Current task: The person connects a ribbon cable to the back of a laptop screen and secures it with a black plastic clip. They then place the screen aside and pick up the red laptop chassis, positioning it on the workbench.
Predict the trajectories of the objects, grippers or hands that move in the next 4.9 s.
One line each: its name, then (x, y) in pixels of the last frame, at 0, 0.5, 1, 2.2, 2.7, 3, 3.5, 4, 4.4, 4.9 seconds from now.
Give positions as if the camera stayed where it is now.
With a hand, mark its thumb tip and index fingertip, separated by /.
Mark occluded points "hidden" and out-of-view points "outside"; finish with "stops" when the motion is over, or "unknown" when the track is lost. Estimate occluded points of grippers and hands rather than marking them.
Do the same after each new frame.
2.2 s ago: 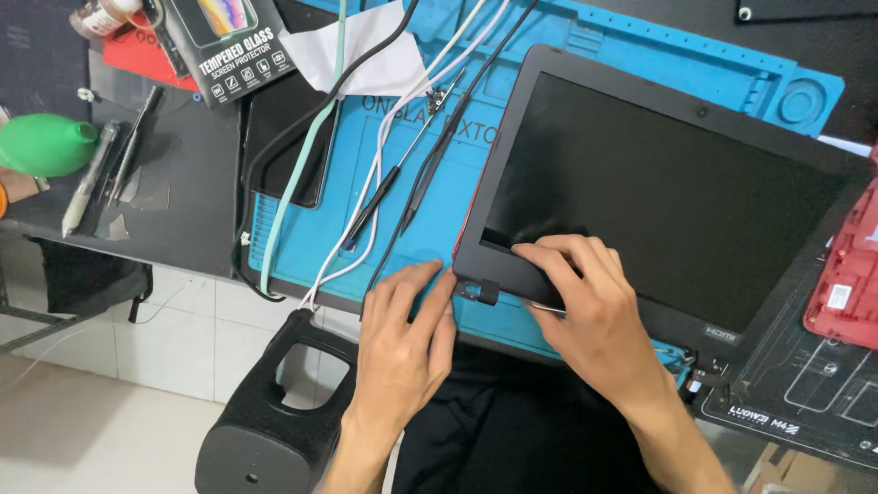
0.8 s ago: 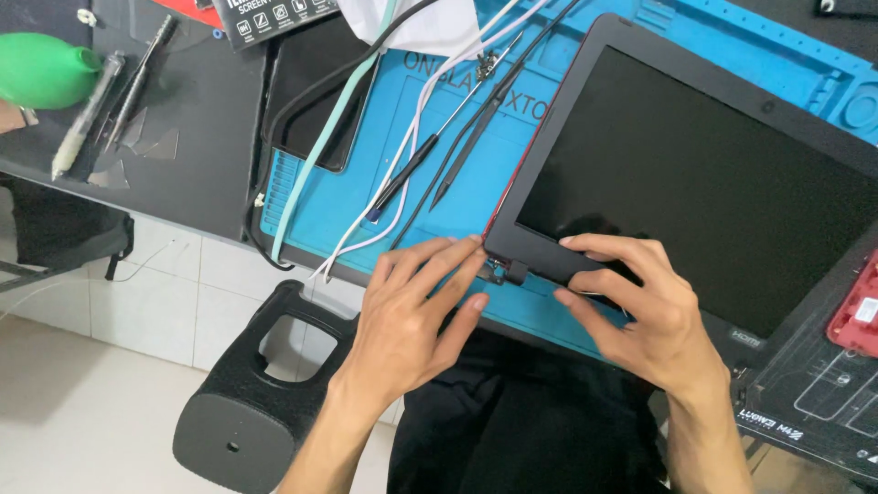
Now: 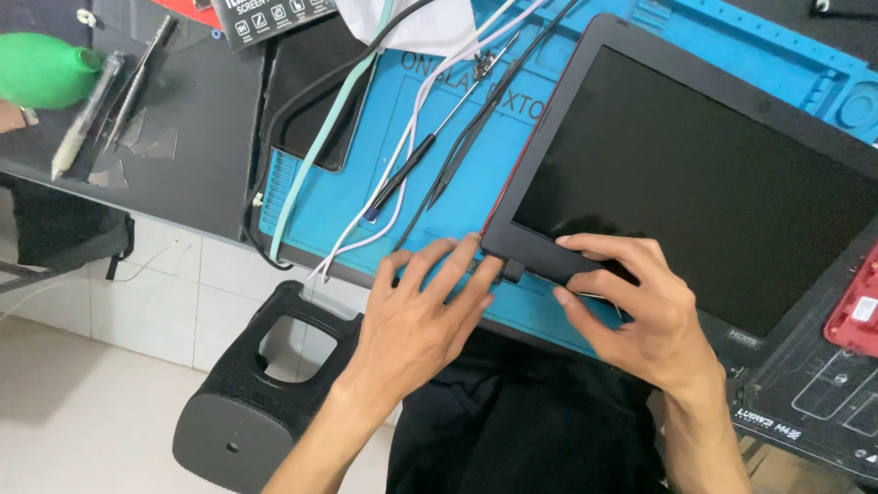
Acer laptop screen assembly: (694, 192) (700, 188) (715, 191) (705, 195) stops
left hand: (484, 302)/(493, 259) (494, 299)/(498, 255) (498, 290)/(508, 247) (489, 284)/(502, 247) (492, 294)/(497, 250) (496, 296)/(497, 251) (489, 300)/(495, 255) (494, 301)/(500, 255) stops
right hand: (565, 298)/(575, 288) (556, 309)/(564, 295) (549, 317)/(550, 309) (541, 317)/(541, 313) (546, 314)/(541, 302) (548, 316)/(551, 310) (549, 316)/(546, 306) (547, 317)/(553, 313) (549, 317)/(554, 307) (544, 311)/(535, 269)

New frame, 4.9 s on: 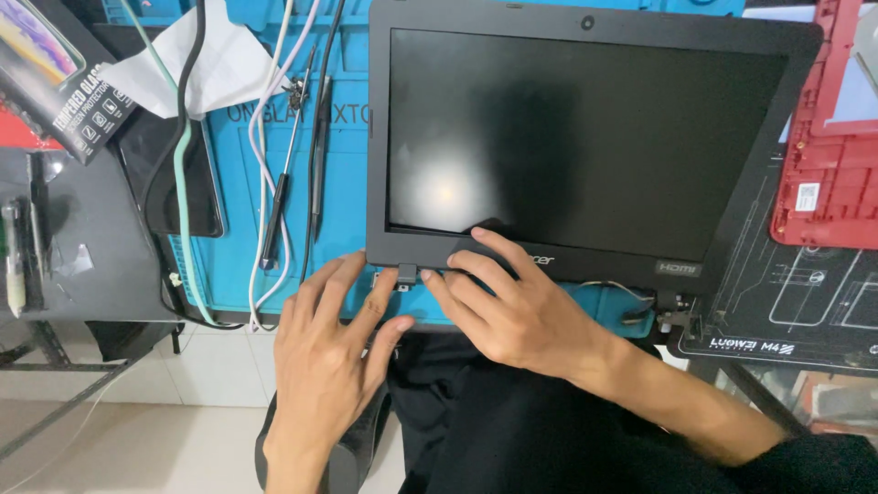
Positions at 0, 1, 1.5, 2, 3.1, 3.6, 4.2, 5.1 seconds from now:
Acer laptop screen assembly: (576, 143) (572, 133) (562, 141) (563, 145) (559, 164) (559, 165) (564, 170) (559, 189)
left hand: (406, 318)/(392, 267) (387, 316)/(376, 272) (406, 313)/(374, 266) (408, 307)/(365, 250) (406, 304)/(375, 260) (408, 303)/(378, 257) (383, 301)/(375, 260) (379, 296)/(373, 262)
right hand: (457, 310)/(429, 273) (456, 311)/(433, 270) (436, 318)/(432, 270) (450, 297)/(434, 271) (445, 285)/(438, 273) (448, 284)/(438, 274) (455, 291)/(443, 277) (458, 272)/(453, 264)

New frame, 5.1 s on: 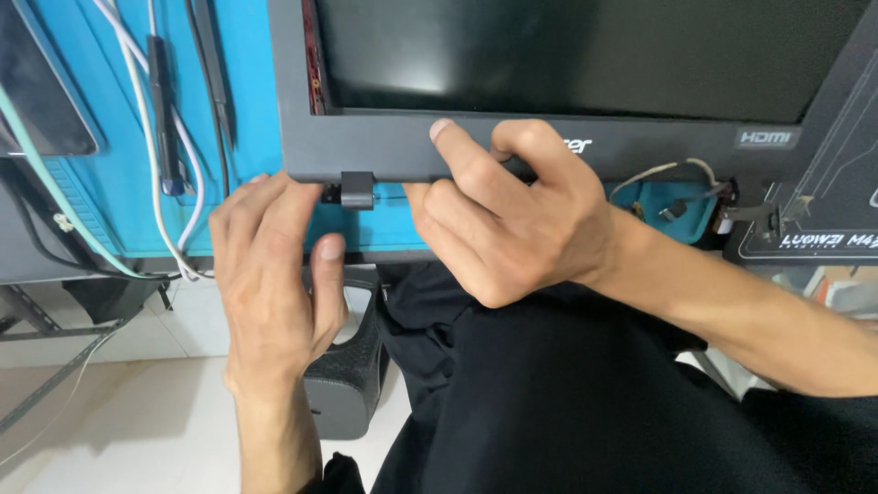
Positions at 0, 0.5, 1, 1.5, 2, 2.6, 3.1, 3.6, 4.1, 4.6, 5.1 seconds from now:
Acer laptop screen assembly: (576, 27) outside outside outside outside outside outside outside outside outside outside
left hand: (332, 229)/(311, 178) (336, 227)/(304, 170) (338, 231)/(303, 164) (350, 243)/(320, 169) (360, 241)/(342, 180) (368, 181)/(346, 116) (374, 183)/(352, 94) (372, 171)/(362, 77) (314, 162)/(294, 86) (315, 133)/(298, 106) (336, 160)/(326, 142)
right hand: (431, 177)/(422, 166) (422, 190)/(428, 170) (410, 200)/(396, 171) (424, 222)/(418, 194) (474, 247)/(412, 198) (466, 227)/(415, 192) (471, 217)/(420, 180) (468, 216)/(427, 179) (482, 216)/(423, 177) (489, 221)/(427, 187) (475, 235)/(423, 207)

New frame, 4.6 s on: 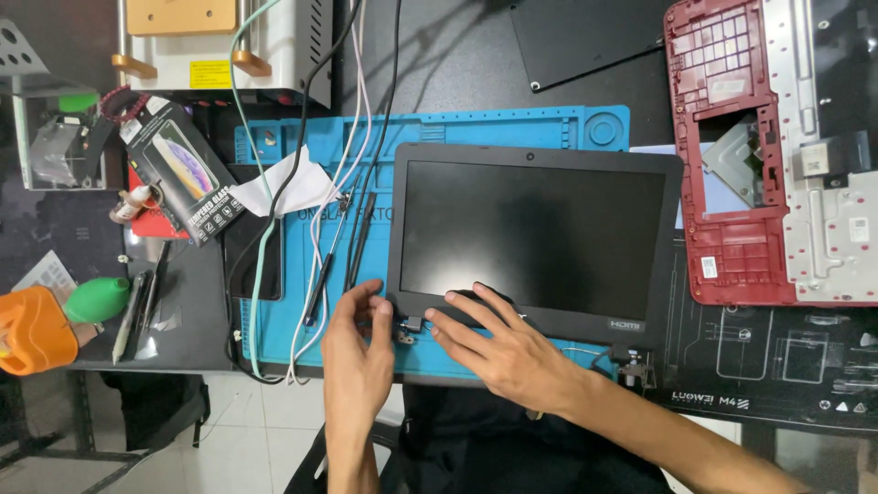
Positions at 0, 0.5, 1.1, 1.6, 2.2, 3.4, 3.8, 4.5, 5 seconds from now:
left hand: (384, 300)/(376, 285) (390, 313)/(386, 303) (375, 326)/(377, 315) (374, 350)/(377, 331) (366, 335)/(373, 325) (411, 352)/(397, 344) (377, 337)/(367, 322) (369, 338)/(362, 325) (376, 327)/(367, 326)
right hand: (474, 356)/(439, 332) (464, 363)/(435, 343) (461, 341)/(440, 317) (466, 352)/(443, 322) (449, 352)/(434, 326) (433, 350)/(421, 327) (433, 352)/(420, 327) (434, 354)/(424, 331) (448, 345)/(441, 324)

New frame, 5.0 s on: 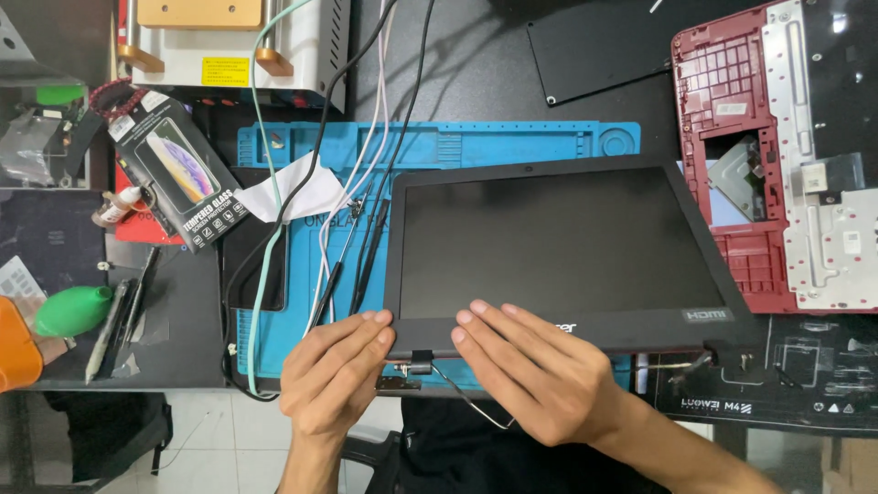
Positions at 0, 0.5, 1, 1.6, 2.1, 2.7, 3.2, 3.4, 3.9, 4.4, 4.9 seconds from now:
Acer laptop screen assembly: (551, 246) (548, 255) (539, 251) (539, 253) (536, 255) (535, 250) (531, 235) (534, 239) (545, 237) stops
left hand: (392, 329)/(385, 328) (410, 341)/(406, 364) (401, 328)/(393, 375) (396, 294)/(402, 326) (397, 268)/(407, 284) (397, 205)/(405, 210) (399, 166)/(400, 178) (406, 164)/(403, 177) (439, 307)/(439, 269) (431, 349)/(431, 328) (401, 345)/(417, 320)
right hand: (473, 346)/(465, 326) (470, 362)/(460, 345) (465, 360)/(457, 343) (466, 355)/(457, 341) (465, 360)/(456, 347) (468, 360)/(460, 347) (505, 361)/(488, 330) (521, 350)/(504, 301) (537, 352)/(511, 308) (539, 343)/(516, 301) (535, 343)/(515, 302)

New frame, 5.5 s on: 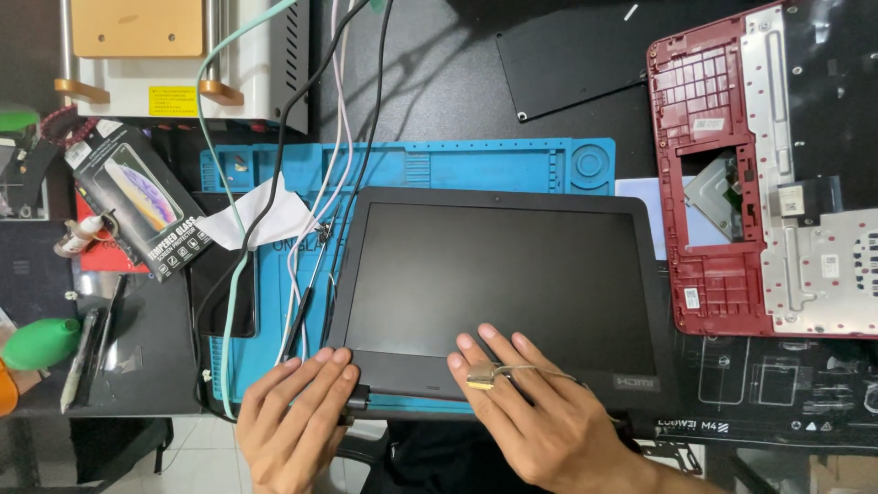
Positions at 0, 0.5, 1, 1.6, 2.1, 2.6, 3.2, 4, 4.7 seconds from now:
Acer laptop screen assembly: (497, 281) (496, 283) (499, 284) (497, 281) (485, 289) (486, 289) (493, 291) (484, 223) (523, 187)
left hand: (335, 393)/(346, 363) (336, 404)/(350, 369) (345, 405)/(353, 368) (403, 387)/(418, 362) (399, 403)/(419, 378) (354, 352)/(329, 314) (353, 331)/(355, 330) (344, 288)/(342, 266) (380, 233)/(372, 233)
right hand: (481, 398)/(463, 357) (490, 398)/(480, 375) (494, 396)/(484, 374) (497, 398)/(486, 371) (637, 378)/(635, 353) (615, 371)/(595, 335) (617, 376)/(612, 342) (623, 315)/(627, 270) (647, 279)/(676, 238)

